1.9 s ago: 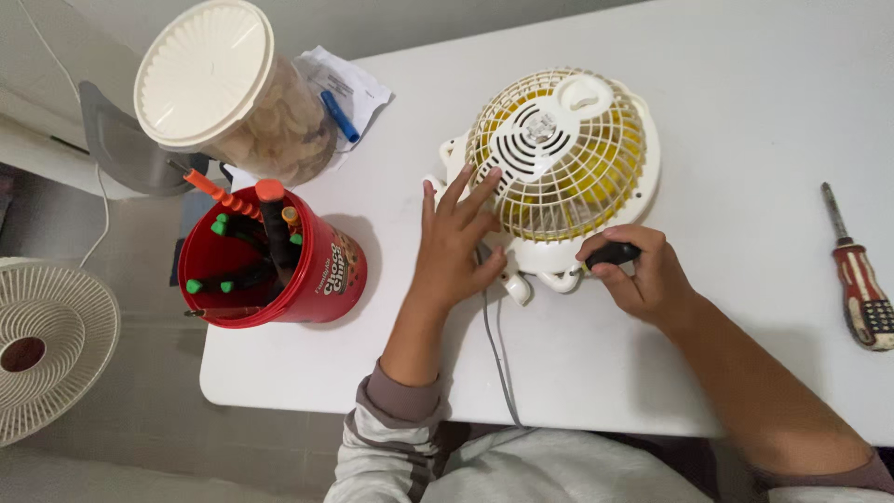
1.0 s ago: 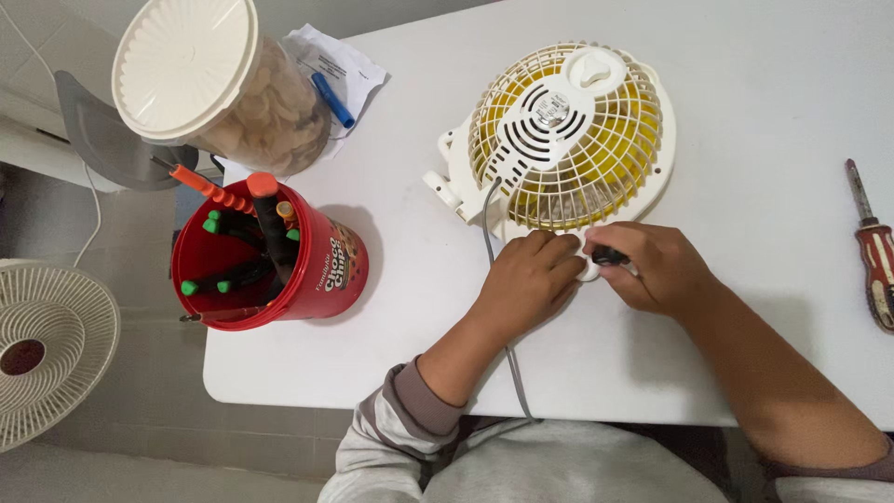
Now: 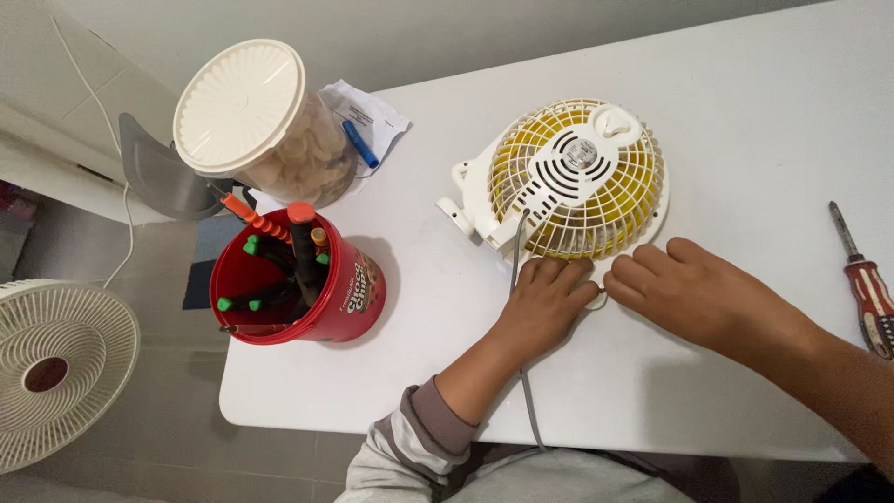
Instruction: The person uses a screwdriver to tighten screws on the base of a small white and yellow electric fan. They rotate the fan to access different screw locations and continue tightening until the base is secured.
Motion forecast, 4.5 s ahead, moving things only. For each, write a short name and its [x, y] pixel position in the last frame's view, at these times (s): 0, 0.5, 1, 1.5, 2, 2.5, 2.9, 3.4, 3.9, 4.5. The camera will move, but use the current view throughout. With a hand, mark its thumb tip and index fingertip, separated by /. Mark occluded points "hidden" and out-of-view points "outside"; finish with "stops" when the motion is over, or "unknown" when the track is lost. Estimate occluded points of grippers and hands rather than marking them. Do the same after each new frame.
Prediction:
left hand: [579, 307]/[593, 292] [576, 305]/[590, 293] [576, 308]/[591, 286] [578, 306]/[593, 294] [594, 323]/[594, 278] [592, 318]/[587, 288] [589, 317]/[588, 286] [587, 318]/[586, 287] [572, 304]/[583, 284] [576, 309]/[585, 283]
right hand: [656, 298]/[629, 279] [634, 289]/[638, 286] [632, 298]/[613, 279] [631, 291]/[634, 283] [597, 307]/[584, 286] [619, 300]/[595, 268] [608, 307]/[594, 280] [592, 309]/[606, 281] [607, 305]/[588, 279] [589, 305]/[593, 274]

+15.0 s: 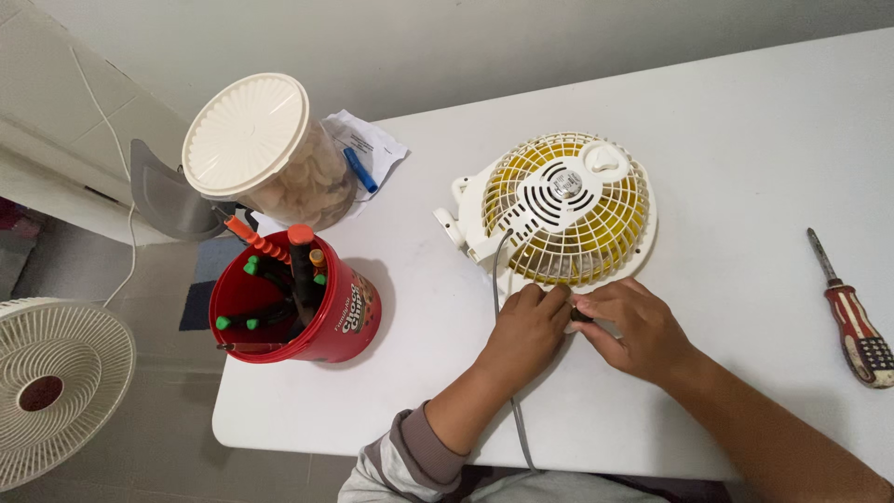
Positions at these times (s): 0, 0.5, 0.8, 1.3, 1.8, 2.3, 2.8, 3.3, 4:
right hand: [575, 331]/[584, 304] [591, 335]/[588, 307] [580, 335]/[588, 305] [598, 332]/[576, 310] [578, 328]/[579, 297] [590, 333]/[566, 309] [580, 346]/[574, 312] [560, 333]/[591, 316] [554, 321]/[574, 304]

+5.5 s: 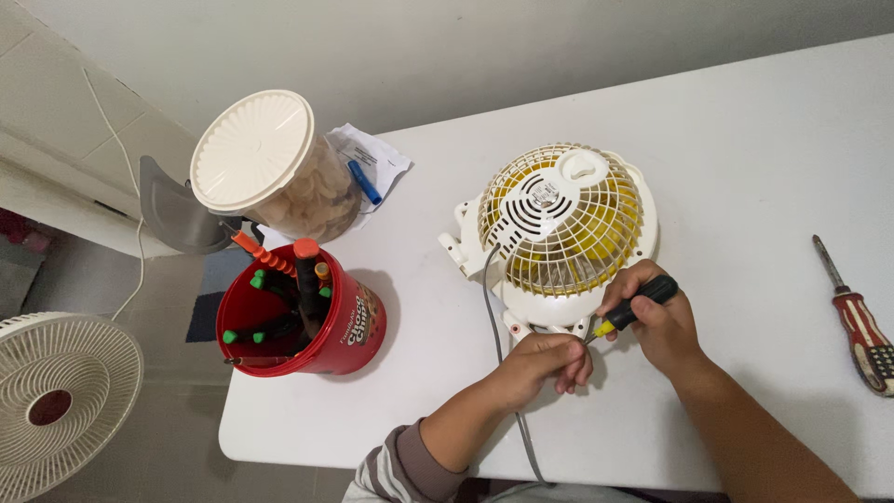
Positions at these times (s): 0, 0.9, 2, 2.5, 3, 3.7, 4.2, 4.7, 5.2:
black-handled screwdriver with yellow collar: [623, 314] [599, 313] [680, 244] [659, 257] [641, 263] stops
left hand: [576, 344]/[567, 376] [577, 336]/[578, 356] [594, 347]/[588, 293] [550, 340]/[568, 291] [545, 335]/[570, 298] [547, 335]/[570, 297] [545, 333]/[569, 305] stops
right hand: [636, 297]/[628, 293] [601, 306]/[602, 299] [673, 245]/[737, 211] [648, 262]/[677, 231] [629, 271]/[642, 240] [642, 269]/[633, 239] [639, 271]/[636, 245] [634, 267]/[635, 246] [632, 277]/[635, 247]

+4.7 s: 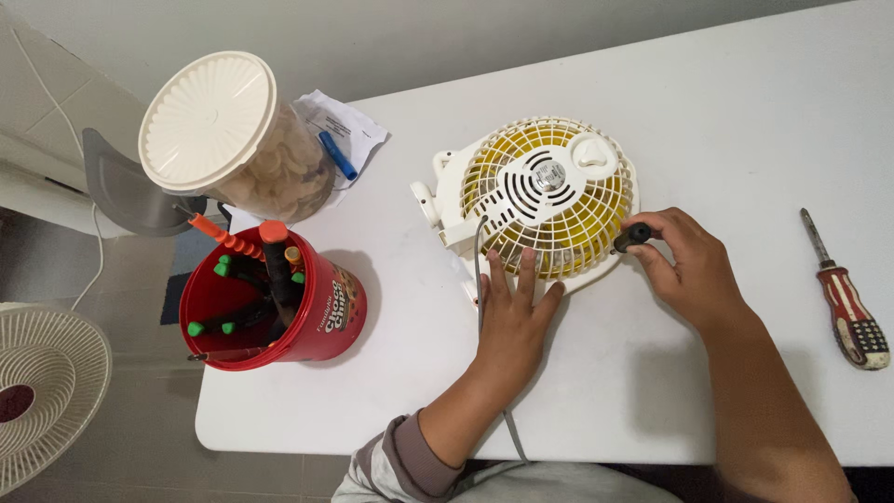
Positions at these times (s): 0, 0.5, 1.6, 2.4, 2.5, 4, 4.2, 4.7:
black-handled screwdriver with yellow collar: [631, 238] [631, 241] [635, 234] [633, 234] [634, 235] [569, 303] [558, 304] [564, 299]
left hand: [533, 315]/[558, 286] [534, 313]/[559, 286] [531, 318]/[559, 285] [533, 314]/[558, 285] [532, 314]/[558, 285] [534, 303]/[532, 297] [542, 310]/[544, 296] [556, 328]/[555, 311]
right hand: [627, 247]/[628, 225] [624, 257]/[629, 226] [622, 246]/[625, 223] [623, 246]/[624, 222] [623, 247]/[624, 223] [556, 319]/[563, 284] [551, 318]/[561, 287] [565, 306]/[560, 282]

